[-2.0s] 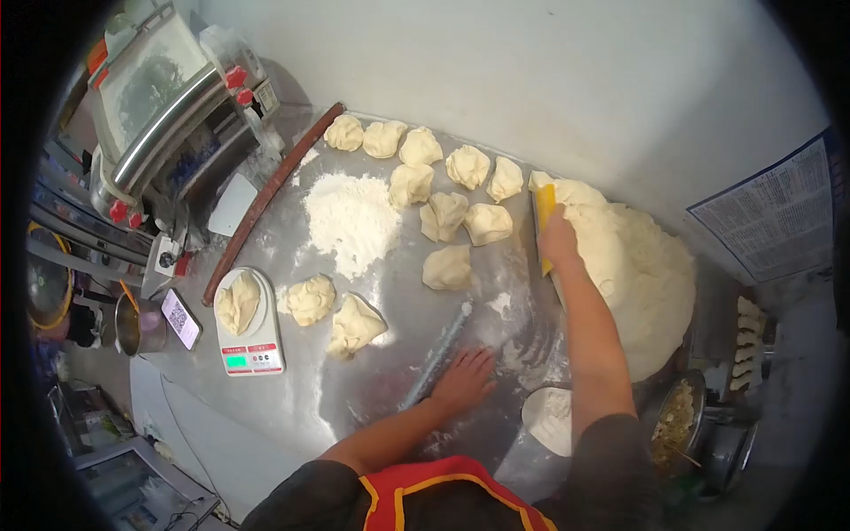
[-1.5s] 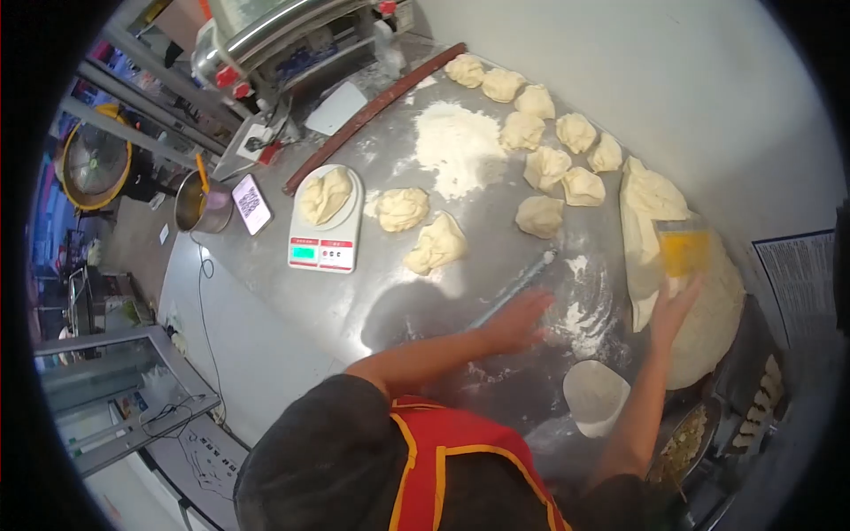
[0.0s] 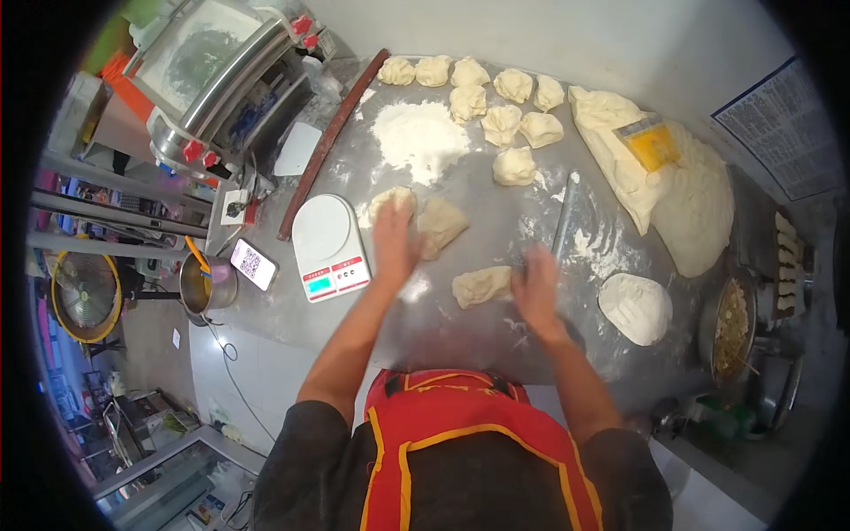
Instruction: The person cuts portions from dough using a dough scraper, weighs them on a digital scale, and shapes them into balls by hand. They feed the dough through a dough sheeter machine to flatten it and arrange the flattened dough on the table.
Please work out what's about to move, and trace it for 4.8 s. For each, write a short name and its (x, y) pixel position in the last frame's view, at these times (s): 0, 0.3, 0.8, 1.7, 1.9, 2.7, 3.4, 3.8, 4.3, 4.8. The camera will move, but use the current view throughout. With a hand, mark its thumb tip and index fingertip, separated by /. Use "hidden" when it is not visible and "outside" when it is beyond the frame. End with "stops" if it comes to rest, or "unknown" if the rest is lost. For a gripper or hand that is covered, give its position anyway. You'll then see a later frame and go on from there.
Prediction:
white digital scale: (329, 248) (329, 248) (329, 248) (303, 216) (295, 157) (306, 146) stops
metal rolling pin: (564, 223) (564, 223) (564, 223) (564, 223) (564, 223) (564, 223) (575, 218) (606, 184) (605, 195) (605, 195)
dough portion: (482, 285) (472, 278) (490, 267) (503, 273) (503, 273) (503, 273) (503, 273) (513, 276) (459, 244) (460, 259)
dough portion: (390, 204) (398, 204) (391, 214) (391, 214) (391, 214) (394, 210) (337, 233) stops
dough portion: (440, 226) (440, 226) (440, 226) (440, 226) (440, 226) (404, 249) (406, 256) stops
dough portion: (514, 166) (514, 166) (514, 166) (514, 166) (514, 166) (514, 166) (514, 166) (514, 166) (514, 166) (567, 166)
left hand: (421, 235)/(408, 200) (401, 215)/(394, 188) (387, 224)/(358, 195) (283, 256)/(288, 248) (275, 186)/(278, 184) (394, 226)/(395, 196) (438, 286)/(443, 254) (507, 298)/(531, 264) (462, 257)/(461, 232) (461, 271)/(465, 247)
right hand: (517, 274)/(527, 251) (467, 293)/(466, 264) (473, 278)/(476, 241) (329, 264)/(335, 246) (352, 272)/(364, 246) (408, 272)/(418, 238) (570, 258)/(582, 251) (608, 220)/(624, 210) (508, 191)/(532, 160) (572, 184)/(584, 163)

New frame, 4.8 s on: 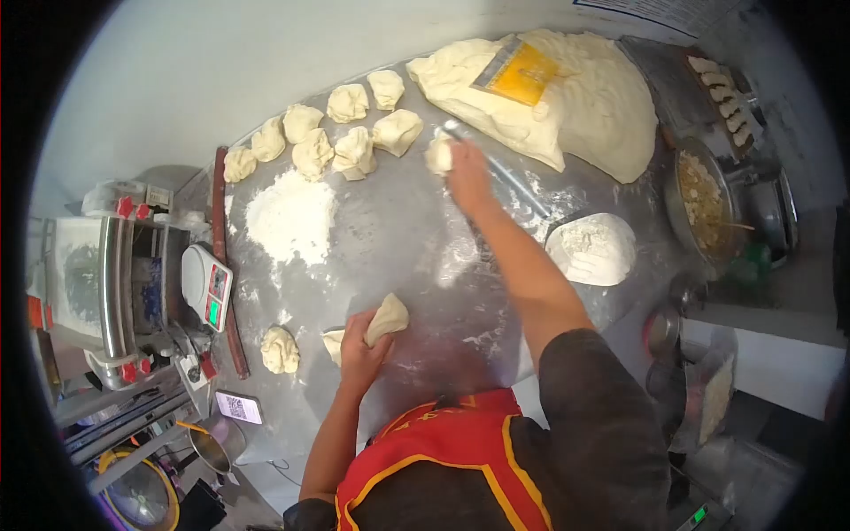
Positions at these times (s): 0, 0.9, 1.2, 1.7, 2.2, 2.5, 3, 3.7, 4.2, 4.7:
dough portion: (386, 319) (469, 284) (415, 269) (431, 298) (434, 279) (433, 301) (413, 288) (360, 235) stops
dough portion: (335, 345) (335, 345) (335, 345) (335, 345) (335, 345) (335, 345) (335, 345) (341, 362) (439, 306) (454, 265)
dough portion: (441, 154) (469, 158) stops
left hand: (390, 336)/(380, 312) (358, 257)/(332, 236) (390, 310)/(386, 295) (427, 299)/(418, 281) (396, 259)/(393, 246) (415, 305)/(406, 287) (412, 290)/(400, 263) (349, 352)/(318, 334) (425, 280)/(430, 278) (450, 243)/(441, 224)
right hand: (456, 170)/(455, 143) (479, 275)/(463, 267) (415, 290)/(415, 251) (431, 298)/(429, 276) (460, 252)/(458, 230) (445, 308)/(442, 282) (403, 290)/(404, 261) (354, 266)/(349, 229) (450, 304)/(455, 279) (452, 244)/(458, 220)

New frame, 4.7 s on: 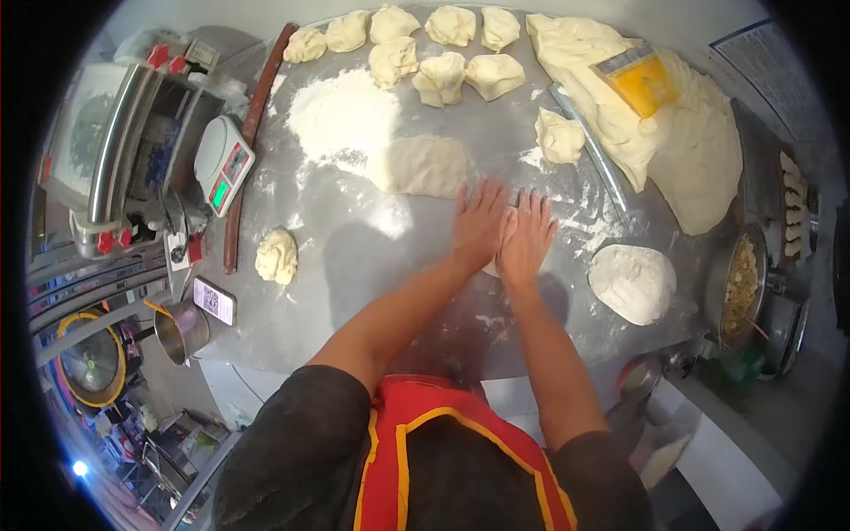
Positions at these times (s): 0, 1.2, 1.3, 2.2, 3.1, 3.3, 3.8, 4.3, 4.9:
dough portion: (421, 166) (421, 166) (421, 166) (421, 166) (421, 166) (421, 166) (421, 166) (421, 166) (407, 218)
dough portion: (276, 256) (276, 256) (276, 256) (246, 298) (312, 275) (298, 272) (294, 281) (309, 246) (297, 314)
dough portion: (505, 239) (477, 283) (462, 299) stops
left hand: (506, 213)/(504, 190) (475, 291)/(477, 257) (441, 303)/(441, 270) (244, 305)/(237, 285) (298, 237)/(288, 217) (268, 238)/(279, 223) (263, 268)/(260, 249) (316, 243)/(309, 216) (300, 244)/(284, 218)
right hand: (509, 215)/(525, 194) (479, 282)/(490, 254) (467, 298)/(474, 268) (332, 324)/(311, 296) (300, 238)/(305, 212) (291, 236)/(303, 211) (320, 305)/(303, 291) (294, 243)/(301, 212) (413, 220)/(430, 207)

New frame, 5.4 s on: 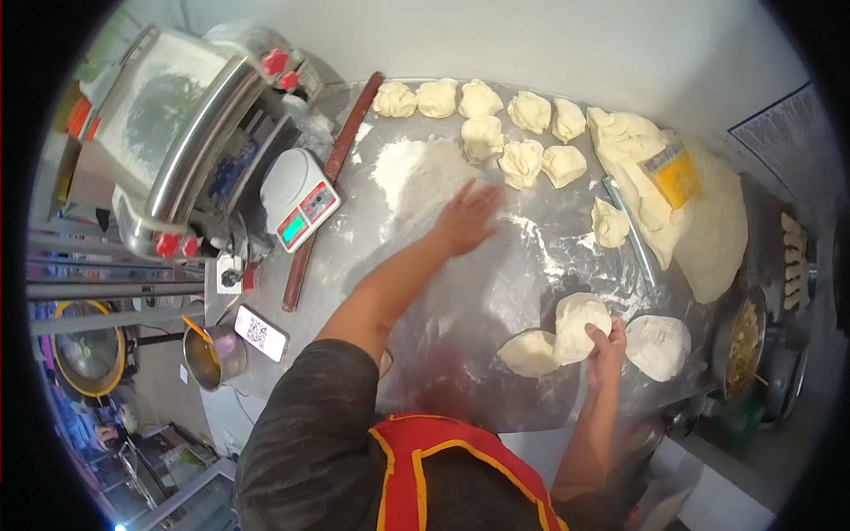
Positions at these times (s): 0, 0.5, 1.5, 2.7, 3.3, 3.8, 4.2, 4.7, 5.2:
dough portion: (580, 327) (561, 305) (567, 318) (546, 324) (533, 328) (553, 338) (544, 331) (546, 331) (559, 333)
left hand: (498, 226)/(498, 194) (451, 185)/(451, 155) (427, 148)/(431, 143) (459, 201)/(458, 195) (353, 171)/(338, 156) (464, 207)/(462, 200) (353, 157)/(350, 153) (491, 282)/(487, 244) (465, 215)/(463, 199)
right hand: (590, 326)/(600, 318) (570, 306)/(580, 299) (576, 316)/(585, 310) (556, 318)/(565, 311) (544, 321)/(554, 312) (565, 333)/(576, 326) (555, 326)/(566, 318) (559, 326)/(569, 317) (573, 329)/(582, 323)

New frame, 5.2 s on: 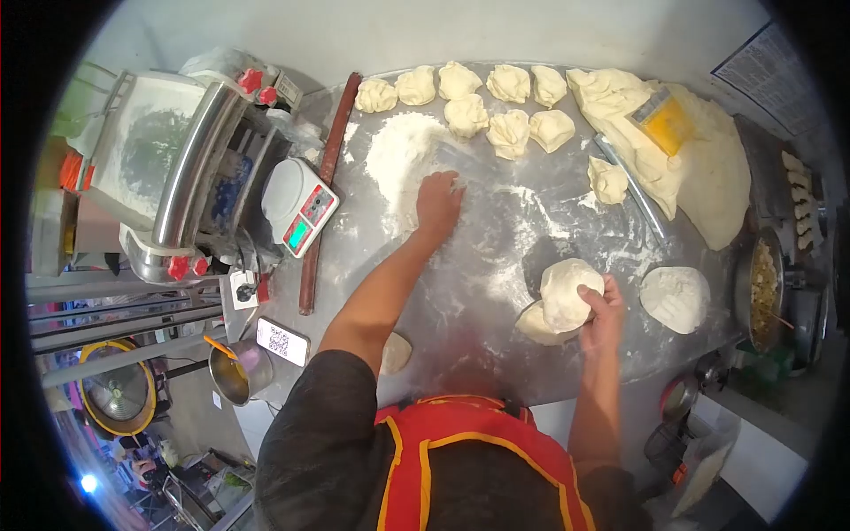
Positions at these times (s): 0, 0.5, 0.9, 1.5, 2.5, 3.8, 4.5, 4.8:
dough portion: (570, 293) (564, 292) (551, 290) (543, 284) (459, 270) (509, 185) stops
dough portion: (542, 324) (542, 324) (542, 324) (542, 324) (542, 324) (583, 335) (509, 348) (453, 330)
left hand: (461, 193)/(456, 177) (437, 180)/(435, 176) (361, 172)/(347, 155) (464, 311)/(470, 281) (440, 264)/(433, 237) (524, 345)/(529, 312) (497, 328)/(483, 314) (444, 309)/(439, 288)
right hand: (583, 288)/(592, 280) (571, 283)/(582, 277) (558, 283)/(568, 273) (541, 281)/(550, 266) (457, 272)/(460, 238) (589, 331)/(601, 326) (522, 347)/(521, 319) (474, 324)/(478, 295)

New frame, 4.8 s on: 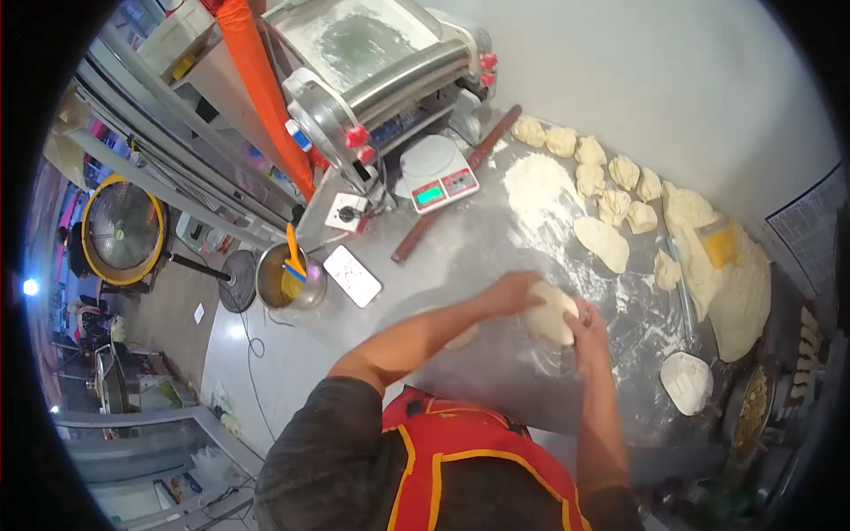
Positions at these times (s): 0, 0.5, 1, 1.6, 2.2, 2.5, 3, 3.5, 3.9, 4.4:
dough portion: (551, 313) (359, 50) (356, 61) (346, 65) (344, 67) (349, 66) (347, 64) (374, 74) (384, 83) (399, 107)
left hand: (541, 301)/(539, 286) (346, 39)/(350, 29) (364, 50)/(360, 49) (362, 49)/(355, 47) (356, 52)/(354, 48) (364, 57)/(359, 54) (365, 53)/(362, 43) (368, 60)/(365, 52) (372, 60)/(369, 49) (373, 56)/(366, 44)
right hand: (564, 317)/(571, 300) (415, 138)/(433, 119) (458, 206)/(461, 180) (457, 201)/(455, 185) (339, 216)/(346, 199) (340, 218)/(352, 207) (416, 116)/(412, 120) (422, 109)/(411, 109) (421, 110)/(405, 105) (433, 125)/(425, 118)

